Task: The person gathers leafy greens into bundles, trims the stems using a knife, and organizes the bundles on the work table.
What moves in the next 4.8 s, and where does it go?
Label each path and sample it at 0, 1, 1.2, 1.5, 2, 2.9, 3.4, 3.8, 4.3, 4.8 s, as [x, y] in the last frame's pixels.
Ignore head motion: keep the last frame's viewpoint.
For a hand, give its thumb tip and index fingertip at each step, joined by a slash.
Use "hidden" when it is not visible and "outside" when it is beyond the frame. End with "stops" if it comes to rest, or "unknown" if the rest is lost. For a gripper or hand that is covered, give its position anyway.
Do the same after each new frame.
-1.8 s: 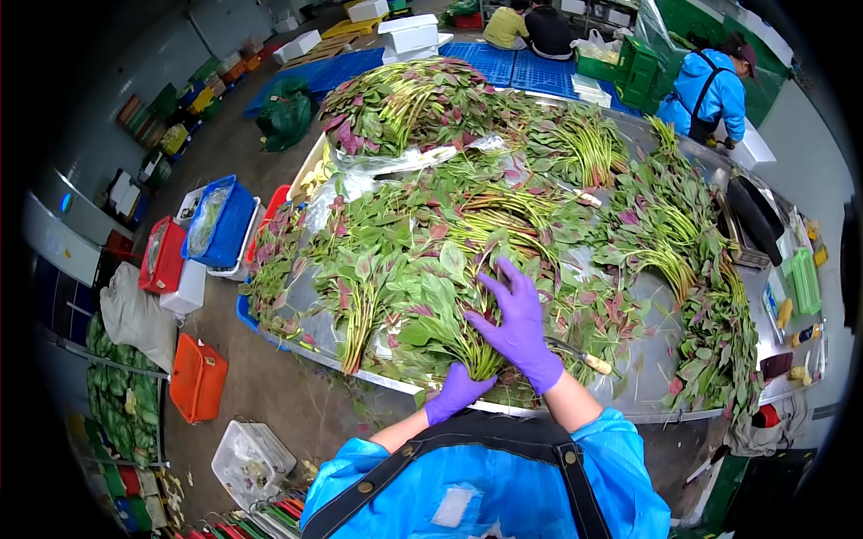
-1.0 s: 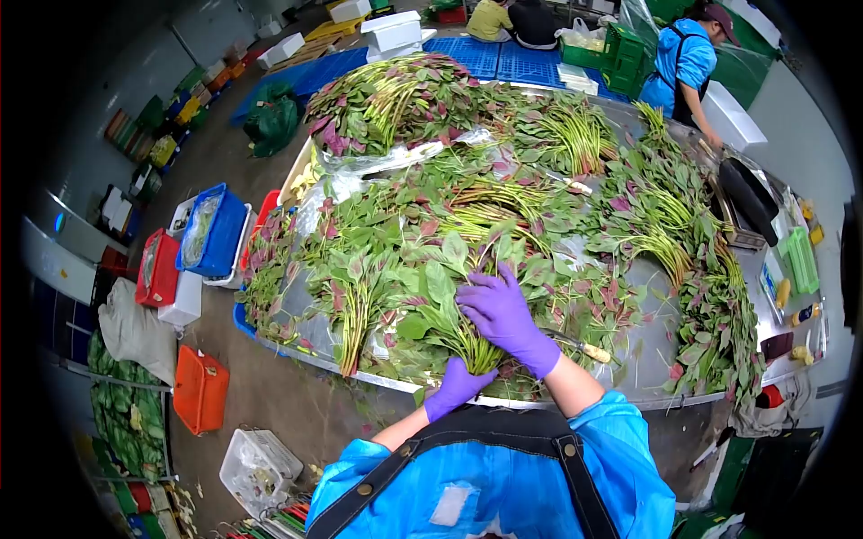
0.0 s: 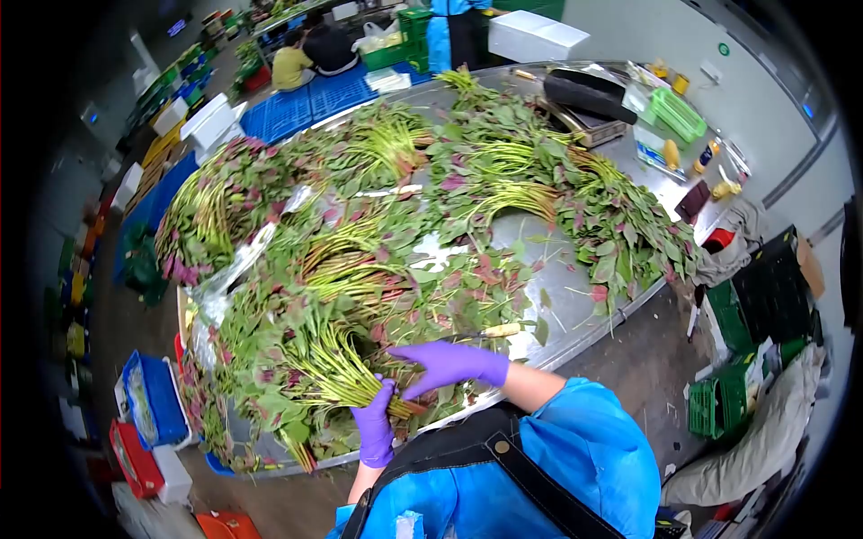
bunch of leafy greens: [328, 371] [502, 206] [486, 216] stops
bunch of leafy greens: [279, 418] [279, 418] [279, 418] [280, 397] [298, 397] [313, 388] [320, 389] [321, 403] [294, 373] [331, 392]
left hand: [387, 385]/[378, 375] [395, 382]/[382, 374] [329, 424]/[302, 420] [311, 440]/[300, 437] [327, 430]/[334, 422] [348, 416]/[352, 407] [354, 417]/[365, 410] [343, 437]/[355, 432] [291, 427]/[300, 423] [342, 424]/[355, 418]
right hand: [413, 399]/[391, 349] [543, 214]/[525, 194] [499, 251]/[479, 230] [405, 350]/[383, 332] [334, 434]/[332, 427] [364, 413]/[362, 408] [359, 429]/[357, 418] [361, 432]/[357, 426] [350, 370]/[346, 365] [367, 411]/[366, 419]

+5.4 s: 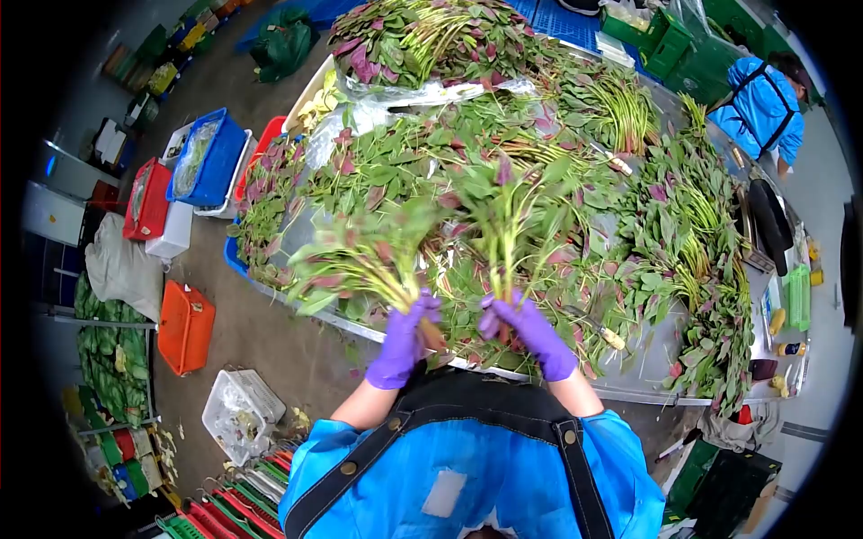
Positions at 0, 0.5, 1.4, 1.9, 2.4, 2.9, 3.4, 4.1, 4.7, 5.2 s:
bunch of leafy greens: [445, 263] [444, 290] [444, 287] [437, 288] [416, 261] [523, 239] [663, 271] [663, 281] stops
bunch of red-stemmed leafy greens: hidden hidden hidden hidden hidden hidden [492, 200] [492, 200] [483, 199] [484, 175]
left hand: [422, 299]/[427, 293] [454, 333]/[475, 325] [463, 329]/[467, 323] [454, 332]/[468, 325] [455, 322]/[456, 319] [549, 354]/[550, 314] [550, 334]/[548, 312] [538, 330]/[535, 315] [501, 303]/[497, 291] [495, 282]/[494, 271]
right hand: [496, 302]/[483, 304] [465, 344]/[466, 344] [472, 312]/[472, 321] [464, 322]/[461, 314] [487, 327]/[479, 321] [548, 294]/[555, 270] [682, 298]/[690, 269] [568, 247]/[572, 206] [524, 230]/[522, 180] [537, 188]/[530, 155]

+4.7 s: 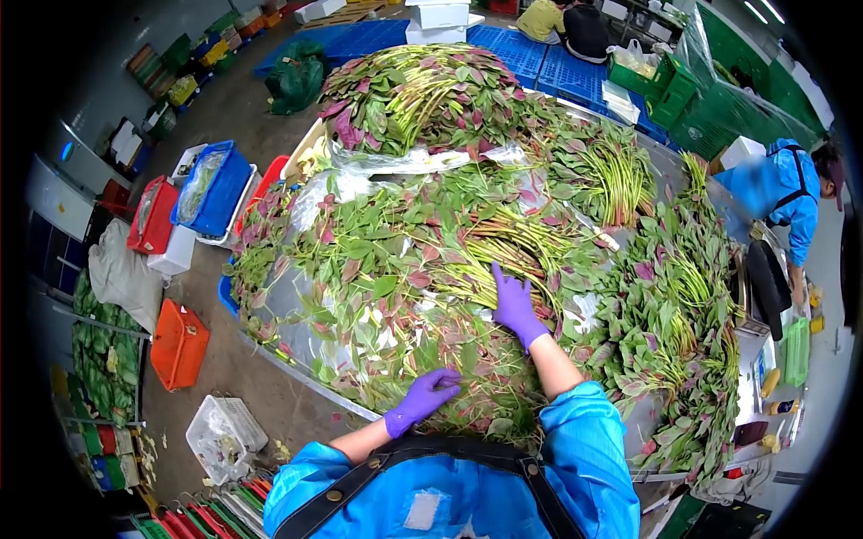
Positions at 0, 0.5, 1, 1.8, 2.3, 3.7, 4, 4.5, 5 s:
bunch of red-stemmed leafy greens: [458, 276] [459, 255] [448, 280] [384, 330] [388, 353] [407, 372] [387, 377] [403, 368] [404, 387]
knife with pale wooden handle: [565, 414] [565, 414] [565, 414] [565, 414] [565, 414] [565, 414] [573, 416] [502, 404] [463, 389]
left hand: [458, 390]/[457, 376] [452, 370]/[455, 358] [465, 303]/[475, 293] [401, 362]/[402, 341] [402, 381]/[410, 357] [440, 424]/[469, 408] [424, 407]/[425, 391] [440, 381]/[438, 360] [436, 401]/[435, 383]
right hand: [495, 312]/[496, 263] [507, 275]/[504, 239] [465, 333]/[472, 291] [487, 305]/[483, 294] [442, 410]/[443, 387] [448, 457]/[444, 428] [568, 417]/[574, 412] [488, 409]/[506, 396] [455, 397]/[472, 382]

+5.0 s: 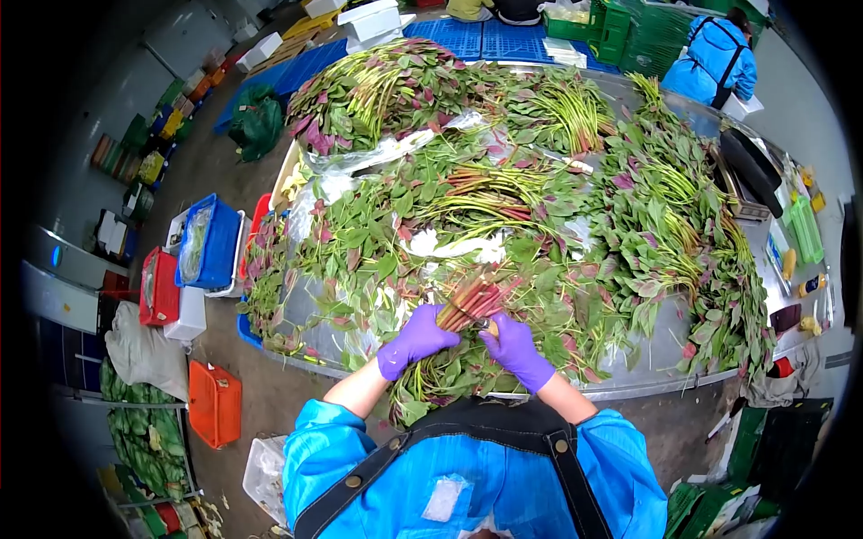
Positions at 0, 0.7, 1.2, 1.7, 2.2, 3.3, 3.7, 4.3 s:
bunch of red-stemmed leafy greens: [429, 344] [409, 342] [414, 333] [442, 303] [457, 368] [401, 334] [395, 338] [415, 337]
knife with pale wooden handle: [481, 322] [532, 350] [522, 308] stops
left hand: [459, 339]/[455, 326] [406, 317]/[402, 290] [466, 373]/[472, 355] [358, 354]/[325, 281] [436, 427]/[461, 372] [384, 389]/[395, 369] [391, 386]/[398, 354] [407, 387]/[409, 359]
right hand: [477, 335]/[489, 316] [524, 356]/[535, 345] [461, 384]/[467, 339] [490, 350]/[481, 331] [517, 361]/[504, 350] [452, 337]/[472, 284] [511, 291]/[511, 271] [476, 325]/[472, 303]

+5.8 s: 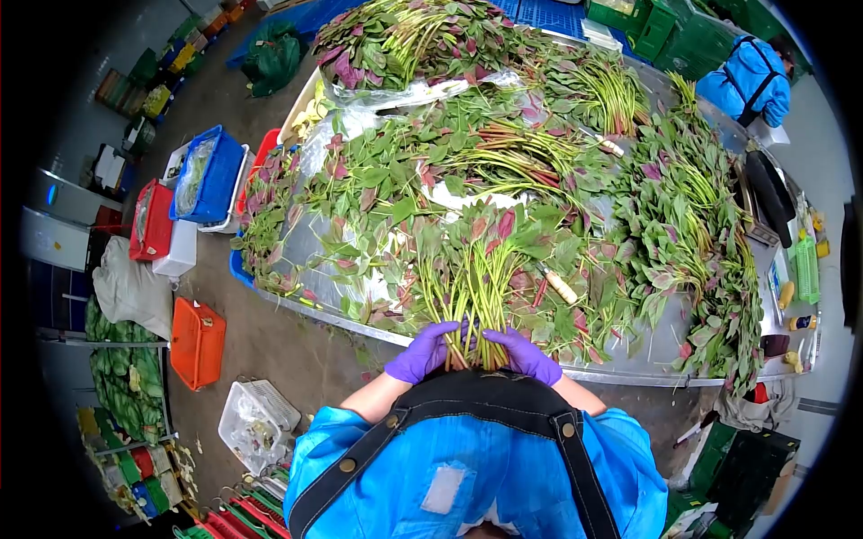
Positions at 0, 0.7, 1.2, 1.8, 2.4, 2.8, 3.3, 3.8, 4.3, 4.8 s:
bunch of red-stemmed leafy greens: [468, 290] [457, 246] [462, 279] [467, 279] [458, 277] [456, 276] [452, 278] [450, 267] [460, 283] [462, 273]
left hand: [457, 326]/[466, 319] [385, 275]/[392, 279] [471, 324]/[484, 322] [473, 328]/[492, 320] [476, 327]/[483, 319] [474, 327]/[476, 320] [467, 327]/[472, 320] [470, 326]/[468, 318] [487, 336]/[481, 324] [486, 330]/[482, 315]
right hand: [484, 334]/[473, 326] [558, 305]/[547, 288] [468, 342]/[464, 330] [488, 324]/[500, 324] [484, 307]/[486, 296] [520, 320]/[526, 310] [541, 269]/[547, 257] [515, 298]/[515, 283] [453, 285]/[450, 273] [459, 307]/[455, 298]

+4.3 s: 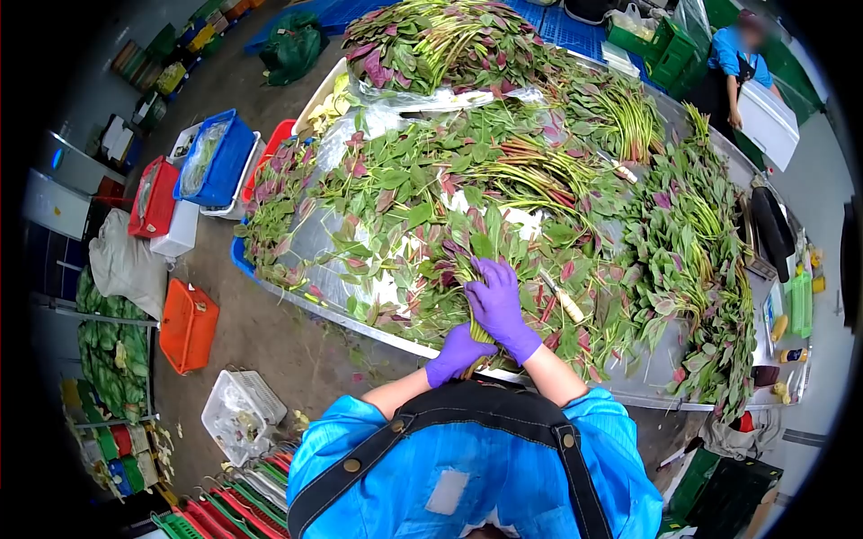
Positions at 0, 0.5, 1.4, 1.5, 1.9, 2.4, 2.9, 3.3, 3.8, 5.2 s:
bunch of red-stemmed leafy greens: [475, 294] [479, 284] [480, 271] [480, 271] [473, 267] [478, 264] [472, 260] [478, 266] [480, 272] [447, 262]
left hand: [496, 348]/[490, 335] [497, 342]/[493, 327] [491, 350]/[489, 330] [490, 349]/[487, 330] [490, 343]/[488, 321] [499, 337]/[497, 315] [490, 331]/[487, 313] [494, 344]/[491, 316] [495, 347]/[493, 322] [470, 331]/[466, 312]
right hand: [469, 295]/[468, 283] [474, 317]/[471, 308] [493, 267]/[505, 263] [493, 264]/[503, 261] [500, 349]/[509, 340] [491, 305]/[502, 303] [514, 338]/[517, 334] [517, 301]/[521, 301] [505, 297]/[511, 272] [528, 287]/[526, 280]

